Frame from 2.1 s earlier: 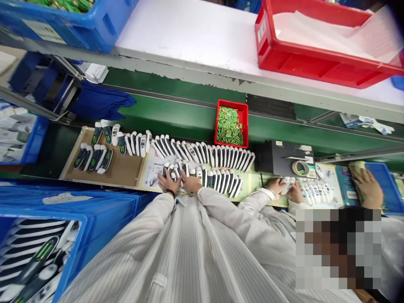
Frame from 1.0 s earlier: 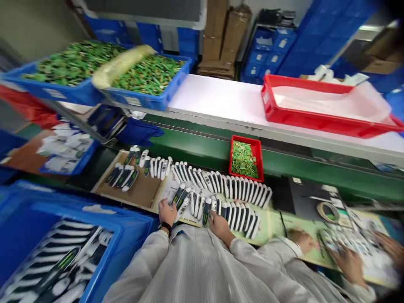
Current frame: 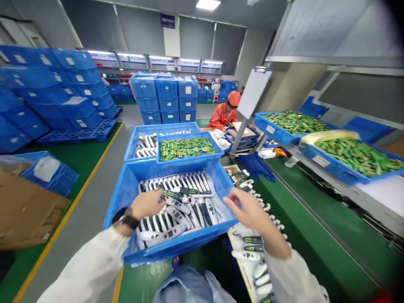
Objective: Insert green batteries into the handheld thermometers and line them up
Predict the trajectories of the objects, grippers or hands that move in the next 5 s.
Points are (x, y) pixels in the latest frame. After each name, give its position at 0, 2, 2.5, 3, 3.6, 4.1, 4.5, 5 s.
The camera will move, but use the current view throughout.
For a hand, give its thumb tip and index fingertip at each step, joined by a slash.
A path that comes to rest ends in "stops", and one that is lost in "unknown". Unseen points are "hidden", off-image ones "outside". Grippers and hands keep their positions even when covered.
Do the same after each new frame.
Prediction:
pair of white and navy thermometers: hidden (278, 224) outside outside outside outside outside outside
white and navy thermometer: hidden (181, 183) (268, 246) (276, 232) (278, 227) (279, 229) (281, 231) (284, 231)
white and navy thermometer: (177, 205) (191, 183) (283, 234) (284, 235) (285, 228) (286, 230) (288, 233) (292, 232)
right hand: (225, 199)/(228, 203) (279, 220)/(286, 216) outside unknown

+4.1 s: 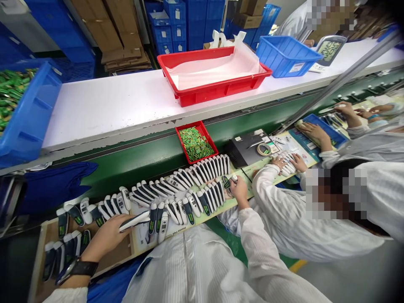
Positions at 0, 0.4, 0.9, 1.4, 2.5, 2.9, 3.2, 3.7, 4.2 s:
white and navy thermometer: (134, 223) (136, 222) (135, 222) (136, 220) (139, 221) (141, 224) (152, 228) (202, 191) (226, 189)
white and navy thermometer: (134, 218) (137, 217) (135, 216) (136, 214) (139, 216) (141, 219) (148, 222) (135, 216) (133, 231)
left hand: (134, 225)/(137, 219) (137, 224)/(139, 218) (138, 222)/(138, 216) (139, 222)/(139, 217) (138, 225)/(141, 217) (137, 230)/(139, 224) (148, 241)/(145, 235) (139, 222)/(137, 222) (127, 235)/(132, 229)

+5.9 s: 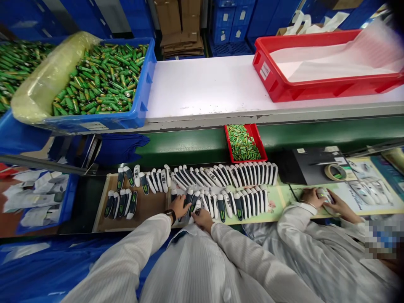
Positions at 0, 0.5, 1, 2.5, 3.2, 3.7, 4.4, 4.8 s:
left hand: (190, 203)/(186, 200) (188, 207)/(184, 207) (186, 202)/(184, 203) outside/(123, 301) outside outside outside outside
right hand: (192, 213)/(197, 215) (194, 208)/(196, 208) (195, 209)/(196, 208) (200, 210)/(200, 208) outside outside unknown

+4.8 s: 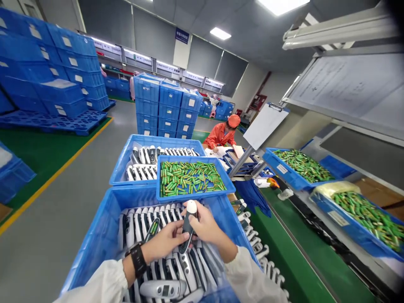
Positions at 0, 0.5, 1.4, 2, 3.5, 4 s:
white and navy thermometer: (188, 226) (176, 225) (186, 232) (188, 233) (180, 218) (184, 231)
green battery: hidden hidden (193, 245) (193, 246) (186, 226) (188, 240)
green battery: hidden hidden hidden hidden (184, 229) (185, 243)
left hand: (191, 234)/(194, 228) (187, 227)/(179, 216) (194, 242)/(190, 232) (197, 244)/(193, 231) (184, 227)/(184, 215) (187, 237)/(187, 230)
right hand: (191, 215)/(186, 205) (190, 178)/(195, 179) (195, 256)/(192, 261) (191, 254)/(192, 276) (187, 232)/(187, 224) (183, 242)/(188, 234)

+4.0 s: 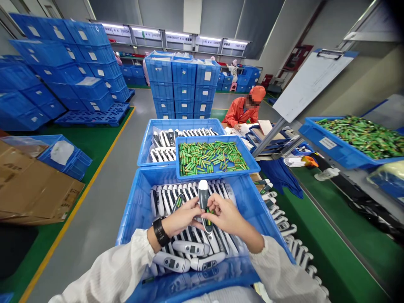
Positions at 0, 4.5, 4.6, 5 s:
right hand: (204, 215)/(209, 209) (204, 163)/(208, 159) (202, 163)/(208, 163) (205, 157)/(210, 162)

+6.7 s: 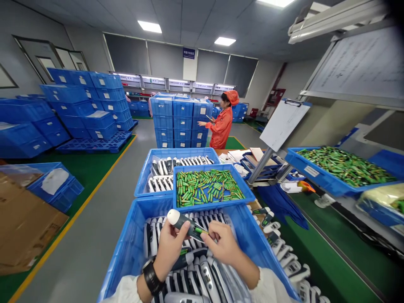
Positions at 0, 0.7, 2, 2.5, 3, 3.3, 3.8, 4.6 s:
white and navy thermometer: (188, 226) (191, 228) (192, 238) (189, 232) (187, 230) (188, 232) (189, 266) hidden
white and navy thermometer: hidden hidden (222, 251) (222, 251) (222, 251) (222, 251) (222, 251) (206, 254)
green battery: (199, 231) (201, 235) (199, 249) (196, 241) (196, 242) (196, 237) hidden hidden
green battery: hidden hidden (198, 195) (204, 216) (193, 244) (195, 242) hidden hidden
left hand: (189, 223)/(183, 222) (191, 223)/(187, 223) (192, 224)/(189, 225) (187, 220)/(186, 221) (186, 220)/(184, 222) (186, 220)/(184, 223) (185, 279)/(188, 269) (209, 257)/(204, 251)
right hand: (203, 234)/(214, 241) (203, 237)/(215, 246) (203, 197)/(196, 196) (205, 218)/(203, 211) (191, 253)/(187, 235) (195, 251)/(188, 240) (219, 220)/(219, 225) (210, 248)/(205, 235)

